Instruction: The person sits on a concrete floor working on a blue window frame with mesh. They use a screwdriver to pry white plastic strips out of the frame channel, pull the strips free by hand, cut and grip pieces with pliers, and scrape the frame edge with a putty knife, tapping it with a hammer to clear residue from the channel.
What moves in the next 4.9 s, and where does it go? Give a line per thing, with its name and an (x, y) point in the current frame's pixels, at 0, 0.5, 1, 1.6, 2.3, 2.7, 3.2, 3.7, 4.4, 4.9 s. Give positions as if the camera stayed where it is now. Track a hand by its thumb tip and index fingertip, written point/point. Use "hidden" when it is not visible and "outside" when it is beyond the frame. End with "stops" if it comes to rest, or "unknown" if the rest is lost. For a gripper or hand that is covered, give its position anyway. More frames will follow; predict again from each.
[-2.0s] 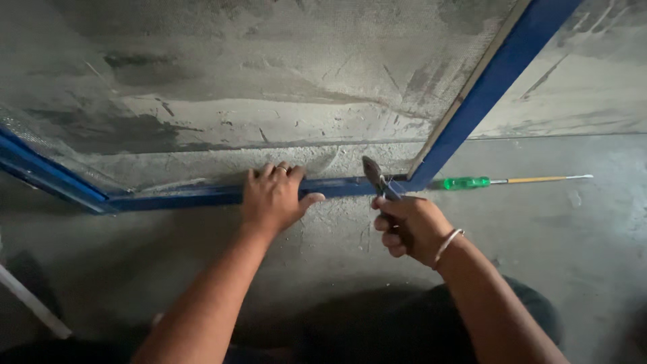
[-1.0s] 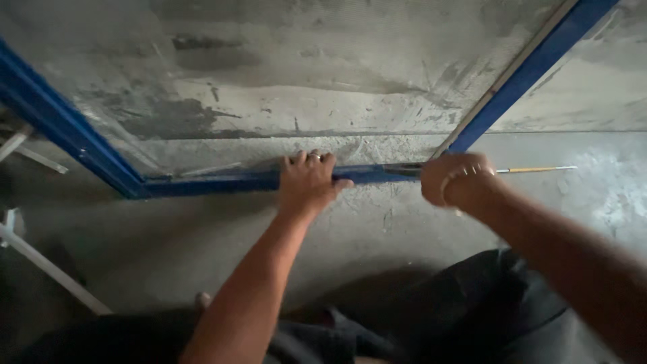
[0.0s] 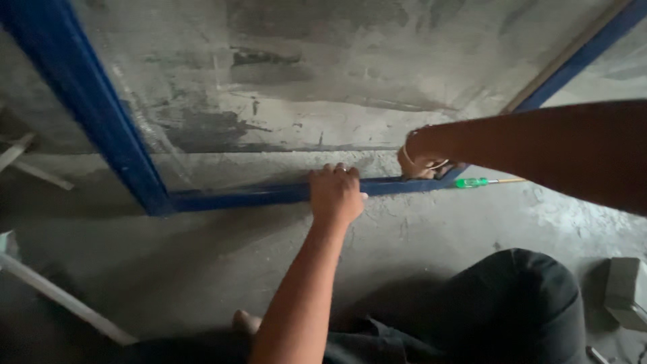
blue-handled pliers: (414, 177) (410, 178) (421, 174) (413, 177) (409, 181) (426, 181) (424, 186) stops
blue window frame with mesh: (323, 96) (323, 96) (323, 96) (323, 96) (323, 96) (323, 96) (318, 111) stops
left hand: (365, 193)/(352, 176) (364, 193)/(349, 176) (363, 193)/(351, 174) (368, 195)/(349, 181) (373, 197)/(350, 183) (374, 198)/(352, 186) (374, 200)/(350, 185) (379, 197)/(352, 166) (373, 194)/(331, 181) (371, 194)/(331, 178)
right hand: (420, 174)/(426, 173) (418, 177)/(425, 176) (437, 172)/(446, 169) (437, 177)/(440, 171) (436, 181)/(447, 181) (453, 186)/(469, 179) (448, 197)/(459, 197) (443, 205)/(447, 197) (443, 199)/(449, 197) (445, 202)/(441, 193)

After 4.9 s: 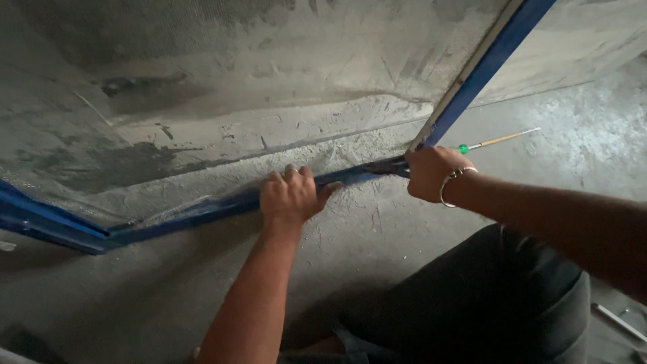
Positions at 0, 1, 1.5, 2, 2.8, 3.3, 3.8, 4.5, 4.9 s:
blue-handled pliers: (394, 167) (395, 169) (385, 164) (374, 160) (418, 176) (431, 252) (388, 215) (385, 188) (396, 166)
blue window frame with mesh: (263, 101) (249, 91) (258, 92) (253, 82) (250, 77) (252, 90) stops
left hand: (338, 184)/(297, 172) (339, 191)/(303, 167) (314, 189)/(305, 170) (309, 189)/(303, 170) (319, 189)/(299, 166) stops
right hand: (420, 179)/(418, 168) (411, 190)/(403, 176) (404, 176)/(395, 153) (396, 164)/(390, 156) (448, 177)/(434, 166) (422, 218)/(417, 214) (404, 215)/(399, 201) (399, 199)/(391, 189) (412, 185)/(394, 162)

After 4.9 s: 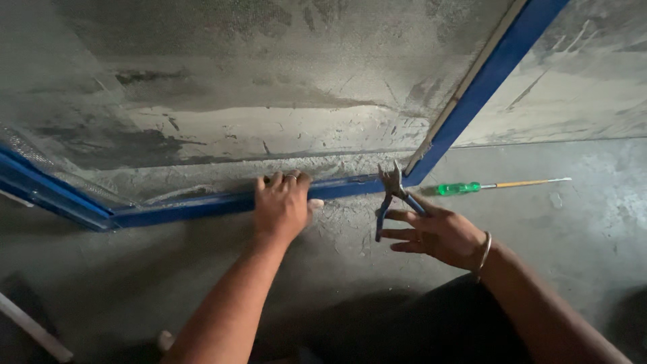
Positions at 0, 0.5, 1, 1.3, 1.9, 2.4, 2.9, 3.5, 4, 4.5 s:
blue-handled pliers: (395, 193) (395, 197) (396, 175) (385, 172) (393, 166) (392, 172) (396, 172) (405, 173) (386, 175) (387, 168)
left hand: (318, 202)/(303, 177) (314, 200)/(305, 176) (321, 197)/(310, 176) (316, 192)/(314, 175) (317, 192)/(314, 174) (318, 192)/(315, 176) (314, 188)/(315, 182) (317, 187)/(317, 184) (322, 189)/(322, 182) (343, 191)/(328, 177)
right hand: (406, 215)/(397, 188) (403, 224)/(397, 197) (415, 185)/(404, 176) (414, 170)/(414, 166) (405, 171)/(413, 168) (422, 171)/(425, 162) (412, 174)/(436, 171) (437, 176)/(442, 166) (406, 180)/(426, 175) (413, 172)/(424, 166)

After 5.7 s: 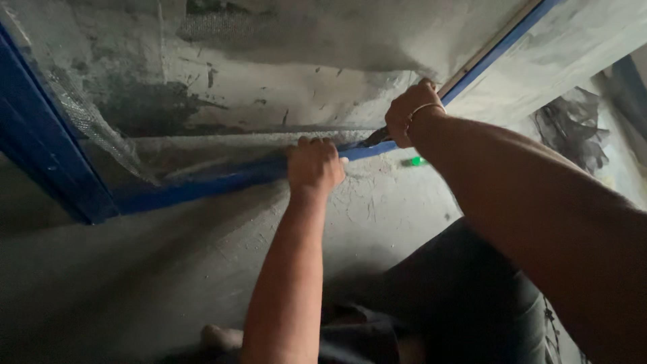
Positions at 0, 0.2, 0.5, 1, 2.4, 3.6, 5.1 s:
blue-handled pliers: (379, 136) (379, 137) (377, 136) (371, 138) (377, 175) (373, 178) (355, 161)
blue window frame with mesh: (253, 81) (258, 86) (276, 67) (272, 65) (291, 60) stops
thin translucent white strip: (192, 165) (192, 165) (192, 165) (192, 165) (192, 165) (192, 165) (259, 213)
left hand: (342, 160)/(325, 155) (339, 157)/(329, 154) (343, 160)/(325, 149) (340, 164)/(315, 151) (333, 177)/(301, 159) (330, 175)/(290, 160) (193, 227)/(179, 218)
right hand: (411, 134)/(412, 129) (407, 135)/(414, 127) (405, 130)/(407, 126) (394, 134)/(394, 125) (385, 197)/(380, 192) (380, 195)/(373, 192) (347, 172)/(344, 168)

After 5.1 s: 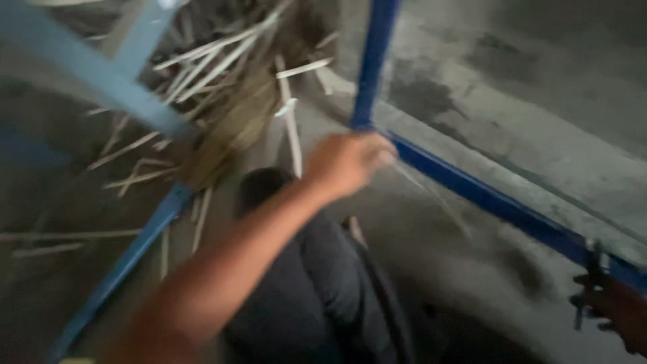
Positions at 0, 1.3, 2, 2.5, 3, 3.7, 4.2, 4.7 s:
blue-handled pliers: (592, 278) (607, 276) (629, 270) outside outside (627, 282) (543, 284) (518, 290)
metal try square: hidden hidden (555, 233) (598, 258) (628, 268) (544, 234) (492, 240) (477, 247)
thin translucent white strip: (430, 194) (390, 192) stops
left hand: (387, 158)/(386, 153) (193, 100)/(228, 75) (493, 196)/(531, 194) (549, 226)/(586, 223) (593, 223)/(607, 228) (545, 238)/(542, 225) (472, 271)/(480, 227) (453, 251)/(469, 241)
right hand: (566, 278)/(569, 276) (592, 293)/(589, 280) (618, 277)/(600, 270) (597, 303)/(614, 288) (616, 308)/(628, 290) (605, 301)/(602, 290) (559, 306)/(560, 312) (522, 305)/(531, 311)

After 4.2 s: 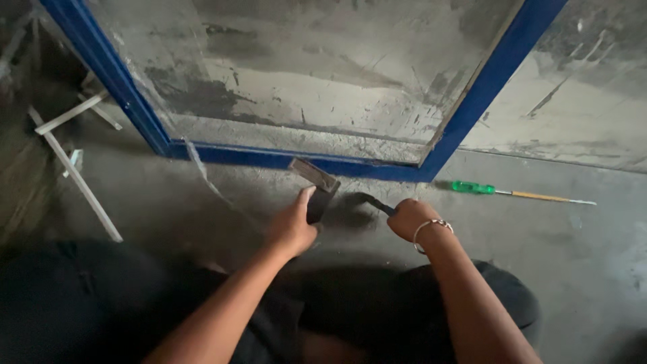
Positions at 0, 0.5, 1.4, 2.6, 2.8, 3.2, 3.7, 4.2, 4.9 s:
blue-handled pliers: (380, 205) (361, 221) (365, 227) (368, 217) (364, 227) (398, 187) (364, 211) (363, 209) (444, 162)
metal try square: (323, 192) (318, 204) (323, 207) (323, 203) (321, 205) (299, 172) (379, 138) (368, 141) (365, 143)
left hand: (321, 226)/(311, 187) (302, 218)/(311, 202) (315, 226)/(306, 209) (308, 225)/(303, 204) (301, 224)/(301, 210) (288, 193)/(284, 170) (351, 145)/(359, 131) (343, 148)/(348, 134) (338, 154)/(336, 153)
right hand: (394, 216)/(399, 219) (367, 230)/(376, 231) (360, 231)/(369, 227) (396, 229)/(398, 221) (382, 237)/(387, 225) (407, 206)/(414, 217) (383, 227)/(391, 236) (378, 223)/(385, 229) (416, 188)/(415, 190)

